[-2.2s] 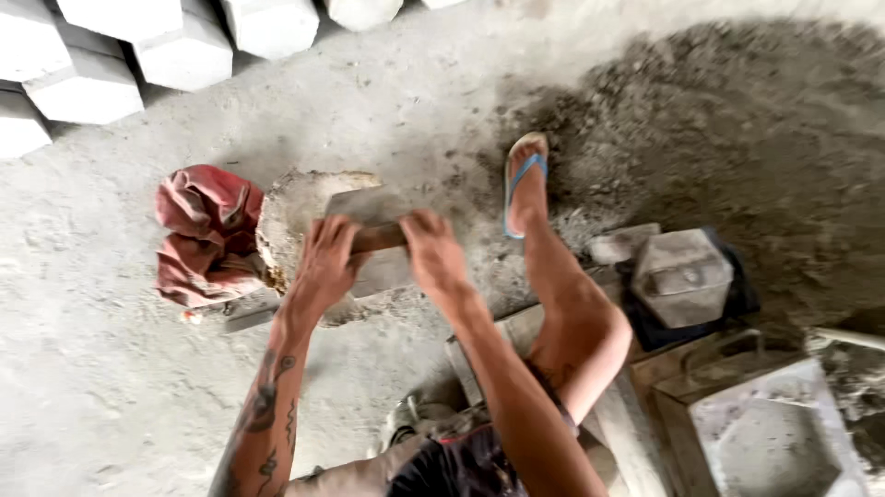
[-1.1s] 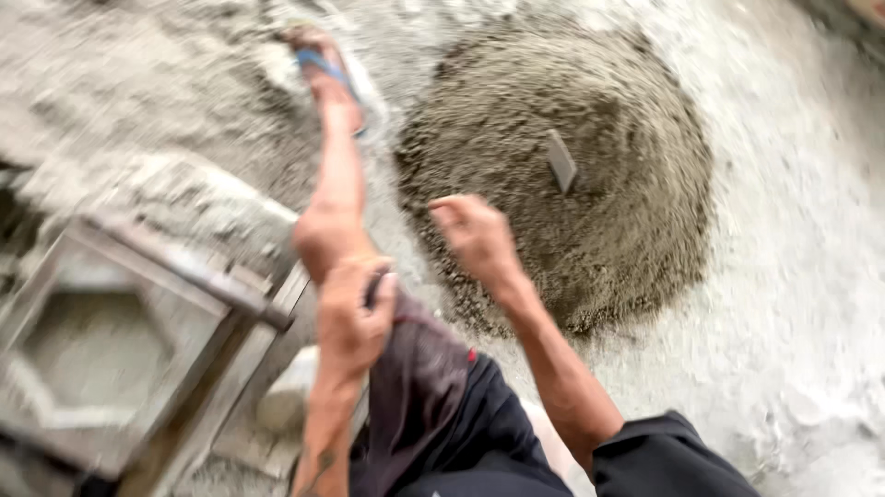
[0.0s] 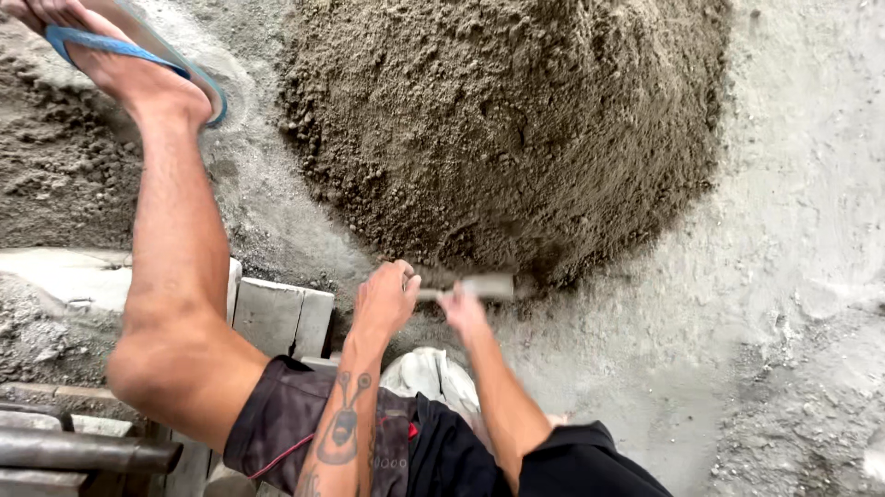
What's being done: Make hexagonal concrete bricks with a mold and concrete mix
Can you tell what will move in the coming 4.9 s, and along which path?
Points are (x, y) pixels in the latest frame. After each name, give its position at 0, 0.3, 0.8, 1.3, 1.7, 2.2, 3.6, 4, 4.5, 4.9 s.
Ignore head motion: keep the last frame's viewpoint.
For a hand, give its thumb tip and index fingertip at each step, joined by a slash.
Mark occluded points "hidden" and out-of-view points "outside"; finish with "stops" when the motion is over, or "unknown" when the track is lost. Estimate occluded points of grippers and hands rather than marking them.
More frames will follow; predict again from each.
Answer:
flat rectangular metal scraper: (473, 287) (460, 292) (488, 251) (450, 118) outside outside outside outside outside outside
left hand: (416, 279)/(411, 276) (416, 277)/(410, 271) (430, 263)/(423, 257) (197, 259)/(221, 230) outside outside outside outside outside outside
right hand: (460, 290)/(459, 291) (458, 303)/(454, 301) (490, 266)/(488, 264) (456, 155)/(462, 140) (28, 408)/(12, 398) outside outside outside/(23, 490) outside/(20, 475) outside

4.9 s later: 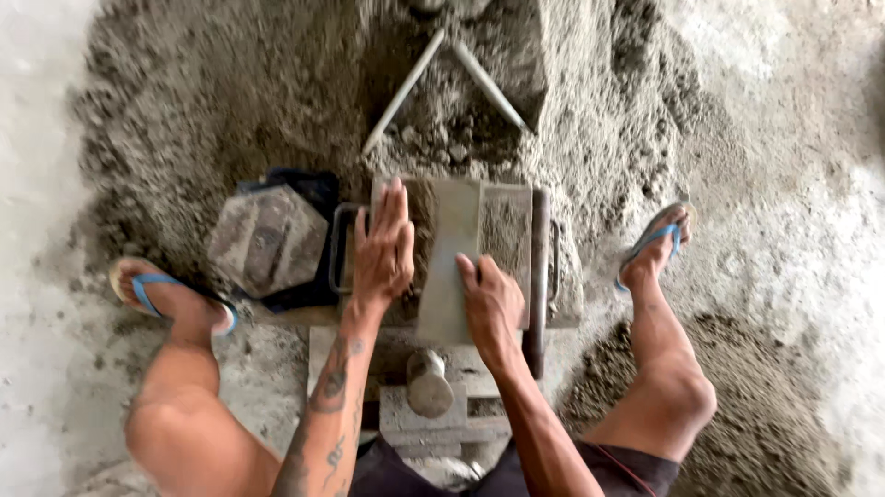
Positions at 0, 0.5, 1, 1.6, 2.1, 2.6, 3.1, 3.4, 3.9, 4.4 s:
flat rectangular metal scraper: (448, 258) (420, 261) (690, 415) (689, 479) (700, 488) stops
hexagonal metal press lid: (267, 240) (267, 240) (267, 240) (267, 240) (267, 240) (267, 240) (266, 240) (268, 254) (430, 251) (460, 255)
left hand: (406, 223)/(406, 184) (422, 212)/(419, 177) (777, 399)/(789, 368) (728, 477)/(710, 471) (688, 332)/(693, 319) (440, 331)/(439, 336) (293, 216)/(256, 222) (291, 240)/(248, 226) (478, 278)/(452, 232) (492, 285)/(481, 243)
right hand: (456, 259)/(474, 288) (435, 257)/(436, 276) (721, 437)/(695, 447) (679, 491)/outside (699, 319)/(725, 276) (476, 316)/(479, 310) (313, 303)/(332, 304) (314, 285)/(324, 278) (482, 270)/(482, 230) (511, 270)/(509, 240)

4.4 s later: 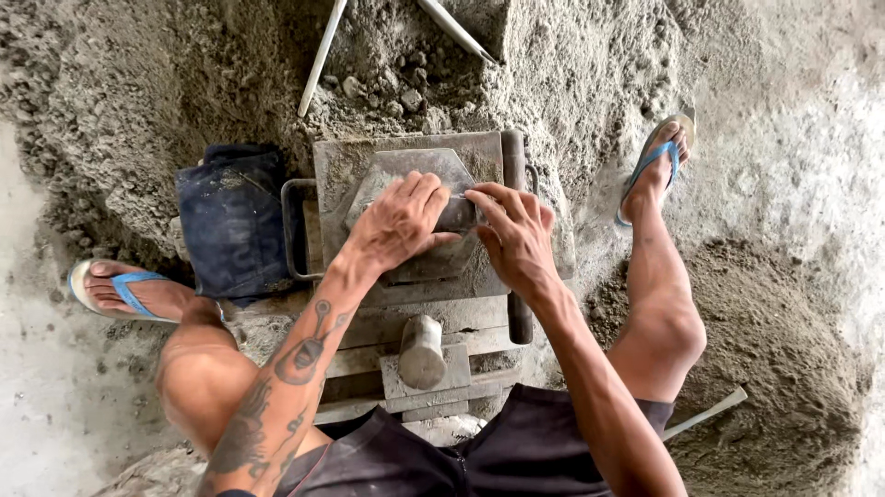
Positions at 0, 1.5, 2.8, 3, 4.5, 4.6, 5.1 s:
thick metal rod: (517, 235) (444, 235) (408, 280) (440, 309) (446, 287) (473, 292) (572, 243)
left hand: (458, 244)/(439, 199) (352, 199)/(266, 196) (354, 233)/(254, 191) (350, 226)/(244, 186) (345, 220)/(259, 199) (347, 220)/(263, 199) (348, 220)/(275, 198)
right hand: (475, 225)/(468, 192) (424, 284)/(425, 315) (412, 282)/(415, 333) (446, 352)/(452, 379) (446, 279)/(447, 332) (476, 282)/(468, 336) (573, 240)/(557, 270)

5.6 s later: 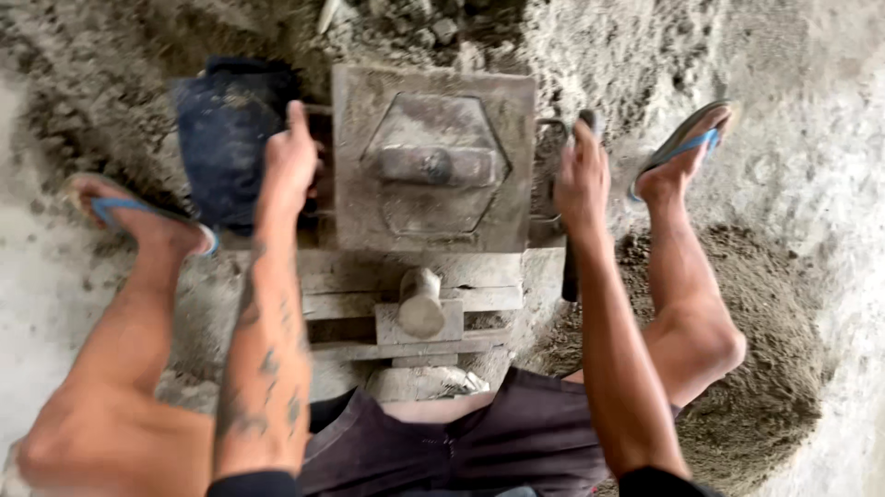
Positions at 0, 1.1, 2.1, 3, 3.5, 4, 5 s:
hexagonal metal press lid: (436, 164) (425, 348) (439, 397) (418, 341) (271, 230) (234, 138) (213, 126)
square steel mold with hexagonal cavity: (433, 162) (425, 339) (427, 311) (404, 285) stops
fresh hexagonal concrete brick: hidden hidden (429, 338) (429, 338) (429, 338) (429, 338) (407, 316)
left hand: (293, 106)/(323, 151) (310, 298)/(325, 320) (346, 294)/(343, 305) (422, 362)/(421, 329) (305, 262)/(279, 212) (249, 149)/(207, 103) (354, 292)/(378, 279)
right hand: (567, 150)/(578, 123) (520, 277)/(528, 282) (495, 286)/(512, 292) (445, 362)/(433, 327) (330, 249)/(293, 209) (267, 128)/(220, 97) (460, 271)/(442, 270)

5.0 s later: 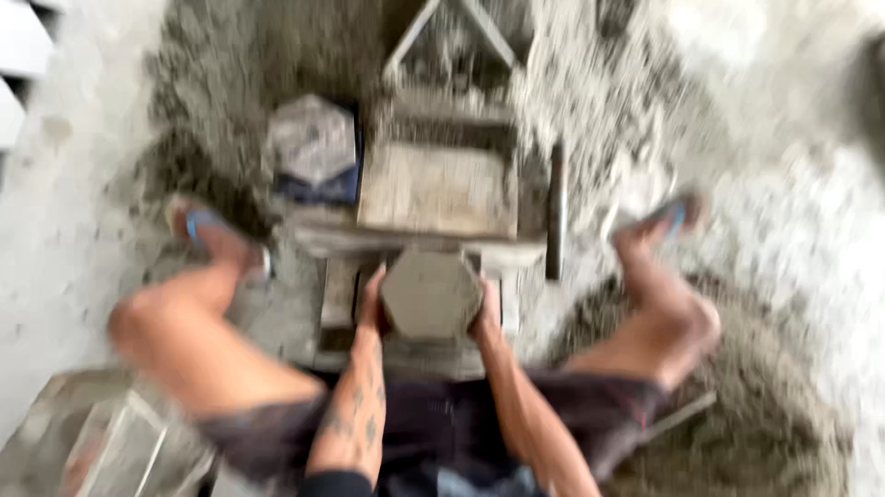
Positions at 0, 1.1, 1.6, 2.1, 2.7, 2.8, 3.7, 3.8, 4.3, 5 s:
fresh hexagonal concrete brick: (430, 293) outside hidden hidden outside outside outside outside outside outside
left hand: (391, 262)/(408, 267) outside unknown
right hand: (474, 269)/(459, 276) outside unknown

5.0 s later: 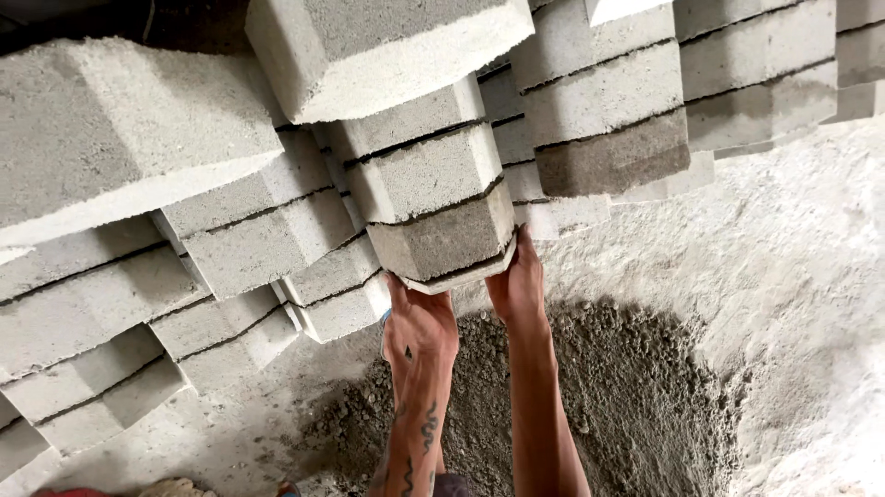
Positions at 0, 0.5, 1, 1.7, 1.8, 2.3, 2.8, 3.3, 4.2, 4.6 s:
hexagonal wooden base plate: (456, 277) outside outside outside outside outside stops
left hand: (393, 279)/(405, 262) outside/(339, 470) outside outside outside outside outside outside outside outside
right hand: (533, 255)/(509, 236) outside/(431, 461) outside outside outside outside outside outside outside outside

